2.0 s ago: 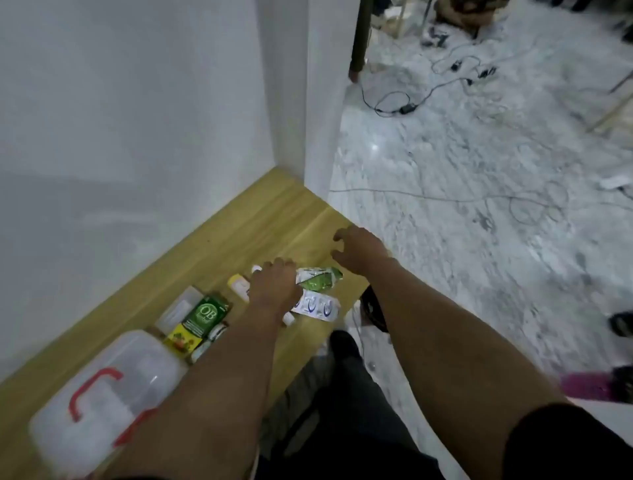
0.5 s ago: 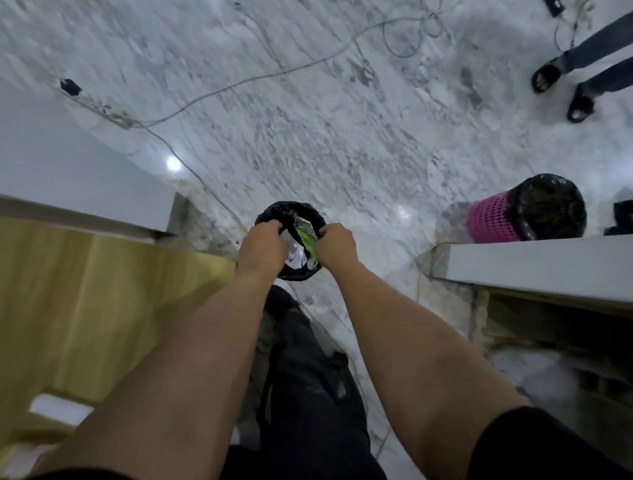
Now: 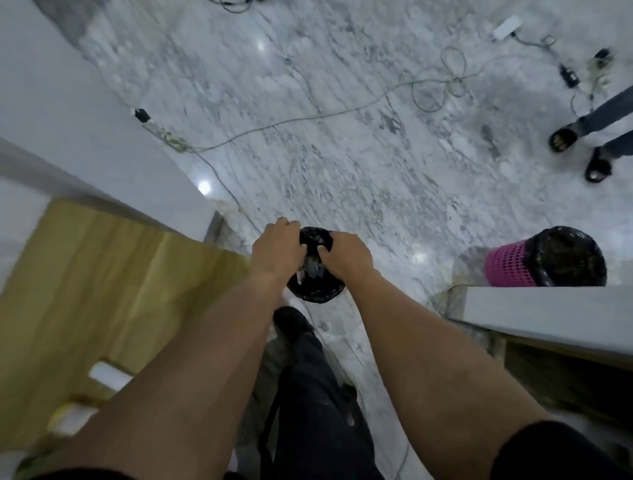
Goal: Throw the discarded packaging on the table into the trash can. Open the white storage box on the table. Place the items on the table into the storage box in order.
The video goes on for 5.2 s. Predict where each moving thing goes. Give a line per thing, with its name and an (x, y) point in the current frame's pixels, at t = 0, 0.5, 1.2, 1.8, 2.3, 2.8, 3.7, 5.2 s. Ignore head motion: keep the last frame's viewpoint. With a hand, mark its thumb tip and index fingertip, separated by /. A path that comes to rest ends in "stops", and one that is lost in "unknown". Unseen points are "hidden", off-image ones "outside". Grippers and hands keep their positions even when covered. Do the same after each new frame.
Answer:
left hand: (302, 242)/(295, 229) outside outside outside outside outside outside outside
right hand: (321, 246)/(330, 248) (24, 340)/(56, 285) outside outside outside outside outside outside

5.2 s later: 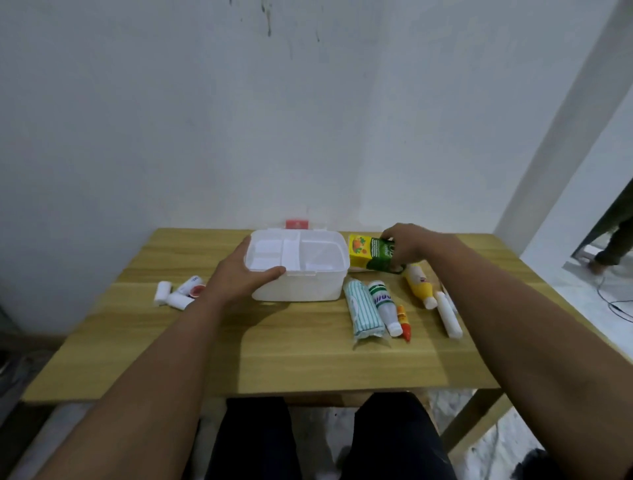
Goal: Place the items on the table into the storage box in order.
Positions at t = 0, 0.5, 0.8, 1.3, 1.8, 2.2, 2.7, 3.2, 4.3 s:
green and yellow medicine carton: (374, 253) (333, 239) (313, 257) (306, 263) stops
flat translucent plastic case: (364, 260) (364, 260) (364, 260) (364, 260) (364, 260) (364, 260) (356, 262) (359, 219) hidden
right hand: (394, 267)/(385, 242) (347, 248)/(342, 223) (312, 267)/(315, 243) (303, 254)/(304, 248) (288, 245)/(297, 227) (293, 233)/(300, 225) (363, 276)/(351, 254) (368, 227)/(368, 206) (289, 245)/(296, 230)

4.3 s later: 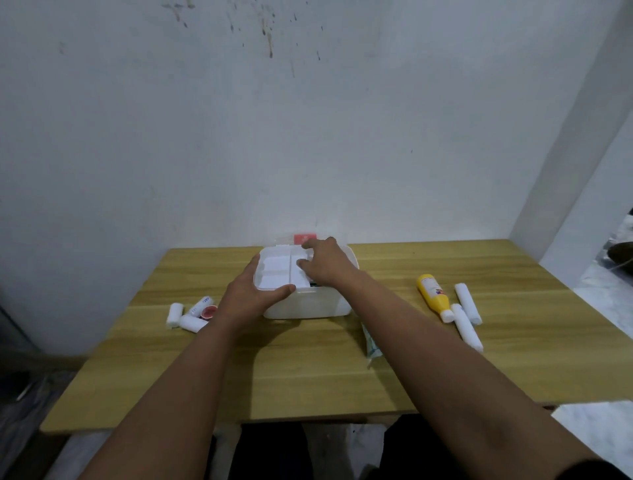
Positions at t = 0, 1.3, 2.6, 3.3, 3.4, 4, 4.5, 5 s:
teal striped cotton pack: (372, 343) (385, 351) (330, 283) (326, 285) (318, 288) hidden hidden hidden
white bottle with green label: (399, 324) (399, 324) (399, 324) (399, 324) (399, 324) (399, 324) (399, 324) (406, 343)
right hand: (298, 261)/(304, 245) (358, 335)/(369, 308) (324, 286)/(323, 274) (317, 265)/(319, 265) (304, 269)/(314, 272) (296, 277)/(301, 265) (379, 242)/(370, 241) (380, 326)/(407, 316)

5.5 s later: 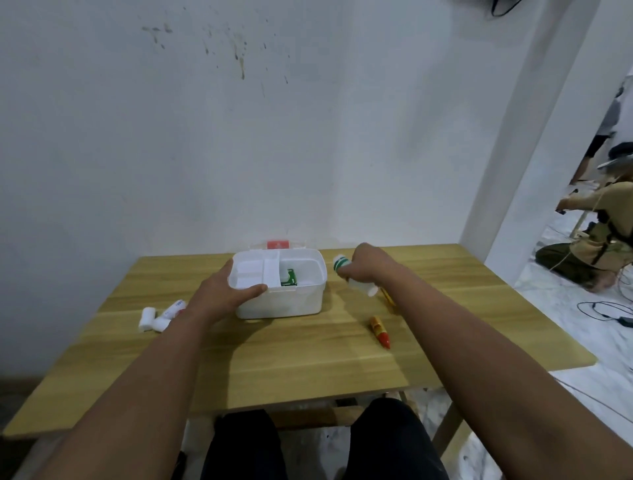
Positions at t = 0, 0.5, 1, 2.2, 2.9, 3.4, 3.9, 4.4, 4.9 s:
white bottle with green label: (354, 275) (304, 243) (296, 263) (296, 253) stops
yellow bottle with white cap: (389, 298) hidden hidden (345, 239) (312, 270) (306, 272) stops
small orange bottle with red cap: (380, 332) (380, 332) (380, 332) (380, 332) (380, 332) (380, 332) (369, 303) (293, 259) (295, 267)
right hand: (341, 273)/(355, 274) (308, 251)/(315, 241) (303, 269)/(302, 256) (341, 247)/(356, 235) (311, 278)/(314, 260) (360, 278)/(365, 275) (365, 305)/(369, 297) (293, 265)/(297, 252) (301, 277)/(296, 278)

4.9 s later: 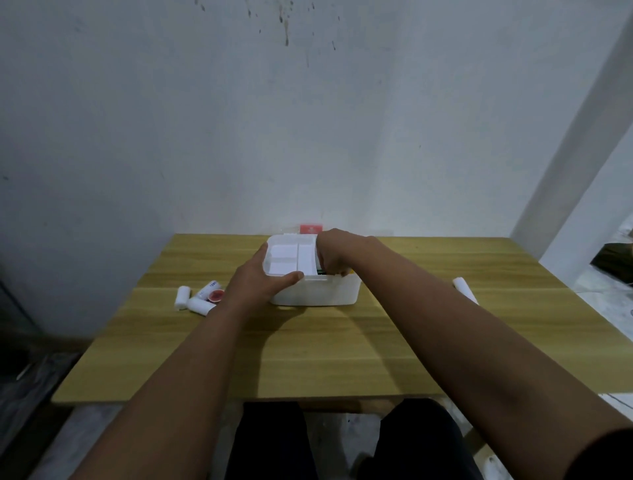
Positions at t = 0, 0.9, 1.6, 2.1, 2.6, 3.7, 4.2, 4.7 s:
small orange bottle with red cap: (334, 256) (337, 270) stops
pair of long white bandage rolls: (487, 290) (487, 290) (462, 310) (459, 307) (454, 311) (359, 249) (362, 257) (357, 254)
right hand: (337, 266)/(332, 266) (422, 284)/(436, 262) (428, 296)/(448, 290) (431, 306)/(445, 292) (430, 312)/(439, 284) (345, 243)/(362, 222) (343, 256)/(362, 242) (350, 251)/(348, 230)

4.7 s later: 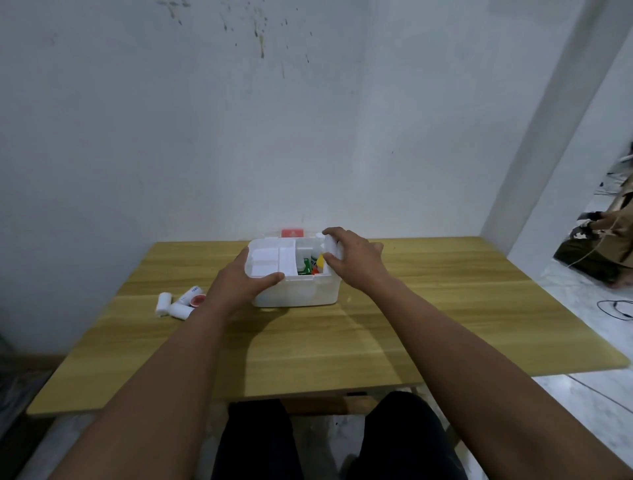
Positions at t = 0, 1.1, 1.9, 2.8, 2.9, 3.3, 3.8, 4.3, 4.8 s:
pair of short white gauze rolls: (177, 301) (177, 301) (177, 301) (199, 282) (200, 281) (197, 284) (192, 282) (265, 241) (274, 247)
left hand: (281, 273)/(259, 246) (281, 274)/(259, 245) (188, 284)/(185, 270) (200, 293)/(186, 287) (199, 293)/(187, 292) (196, 298)/(186, 291) (193, 293)/(182, 285) (264, 250)/(263, 238) (269, 248)/(272, 243)
right hand: (328, 252)/(326, 232) (310, 266)/(331, 239) (309, 273)/(332, 234) (310, 274)/(335, 235) (310, 274)/(335, 235) (315, 285)/(336, 237) (315, 285)/(334, 237) (315, 284)/(334, 237) (320, 286)/(333, 242)

